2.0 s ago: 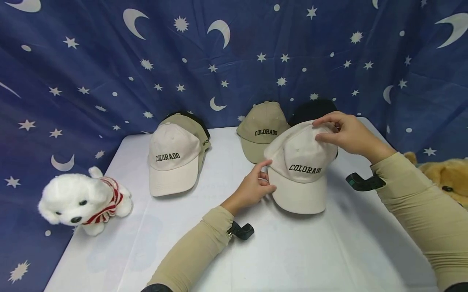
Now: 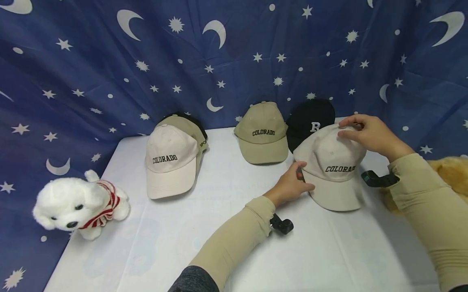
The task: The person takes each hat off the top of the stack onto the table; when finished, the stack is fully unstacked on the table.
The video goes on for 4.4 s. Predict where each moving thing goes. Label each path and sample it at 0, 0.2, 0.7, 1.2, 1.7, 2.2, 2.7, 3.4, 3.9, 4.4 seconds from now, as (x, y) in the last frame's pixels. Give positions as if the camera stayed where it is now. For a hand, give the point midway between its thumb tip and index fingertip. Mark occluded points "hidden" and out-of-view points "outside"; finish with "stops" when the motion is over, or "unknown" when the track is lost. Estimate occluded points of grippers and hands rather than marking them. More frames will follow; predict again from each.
cream Colorado cap: (334, 166) (334, 167) (333, 169) (338, 178) (342, 188) (344, 192) (344, 190) (343, 183) stops
left hand: (309, 175) (308, 172) (300, 166) (306, 177) (310, 187) (309, 189) (308, 187) (307, 182) (283, 167) (249, 160)
right hand: (337, 129) (338, 130) (342, 132) (346, 136) (344, 146) (342, 147) (340, 144) (339, 137) (343, 129) (325, 135)

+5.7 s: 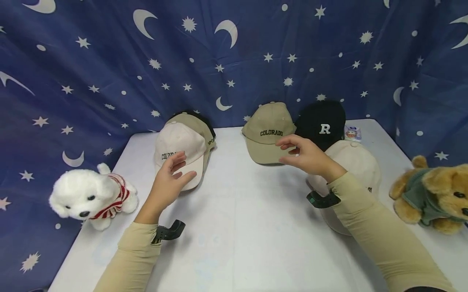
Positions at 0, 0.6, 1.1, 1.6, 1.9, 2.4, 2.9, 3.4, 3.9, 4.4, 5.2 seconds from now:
pale pink Colorado cap: (180, 154) (180, 154) (180, 154) (180, 154) (180, 154) (179, 157) (178, 157) (178, 160) (180, 165) (186, 164) (209, 170)
left hand: (190, 162) (165, 162) (160, 166) (159, 170) (159, 170) (160, 171) (160, 173) (161, 172) (161, 171) (166, 171) (186, 179)
right hand: (277, 152) (252, 157) (235, 161) (218, 153) (214, 151) (209, 146) (197, 147) (196, 153) (197, 156) (206, 153) (230, 154)

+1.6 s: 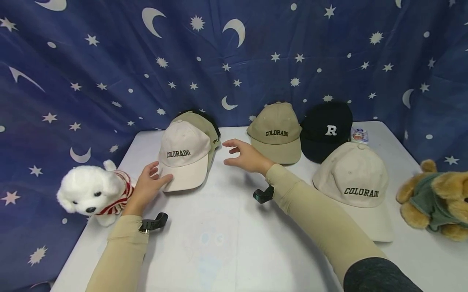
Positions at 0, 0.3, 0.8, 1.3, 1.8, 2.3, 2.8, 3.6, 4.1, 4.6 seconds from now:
pale pink Colorado cap: (184, 155) (184, 155) (184, 155) (184, 156) (184, 159) (185, 164) (192, 163) (215, 169) (225, 174) (242, 177)
left hand: (164, 168) (165, 168) (165, 169) (165, 171) (166, 171) (166, 169) (171, 169) (191, 178) (201, 183) (218, 187)
right hand: (223, 152) (219, 150) (214, 145) (202, 146) (201, 152) (202, 155) (211, 153) (236, 154) (245, 156) (263, 160)

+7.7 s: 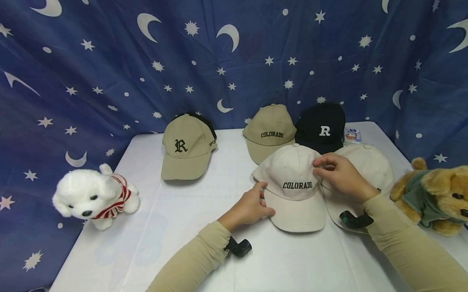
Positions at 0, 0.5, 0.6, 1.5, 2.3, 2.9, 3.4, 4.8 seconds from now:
left hand: (270, 197) (269, 196) (269, 196) (274, 198) (266, 189) (273, 198) (264, 188) (265, 190)
right hand: (312, 167) (313, 162) (312, 162) (316, 160) (314, 160) (316, 162) (311, 158) (302, 158)

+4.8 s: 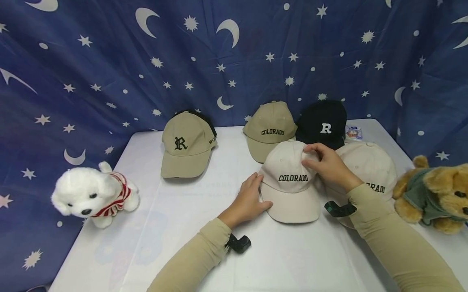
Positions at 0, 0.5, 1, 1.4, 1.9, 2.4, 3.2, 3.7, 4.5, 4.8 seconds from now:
right hand: (303, 156) (301, 156) (305, 156) (309, 156) (312, 154) (318, 148) (301, 146) (277, 150) (250, 150) (237, 149)

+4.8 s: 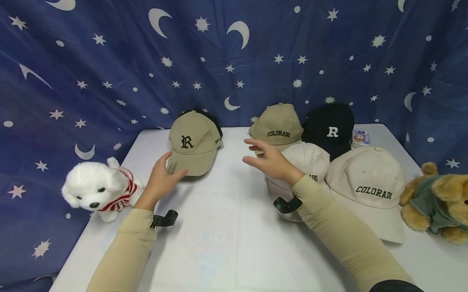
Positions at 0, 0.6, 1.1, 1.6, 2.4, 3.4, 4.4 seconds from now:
right hand: (243, 149) (228, 146) (225, 145) (223, 147) (221, 150) (213, 137) (208, 133)

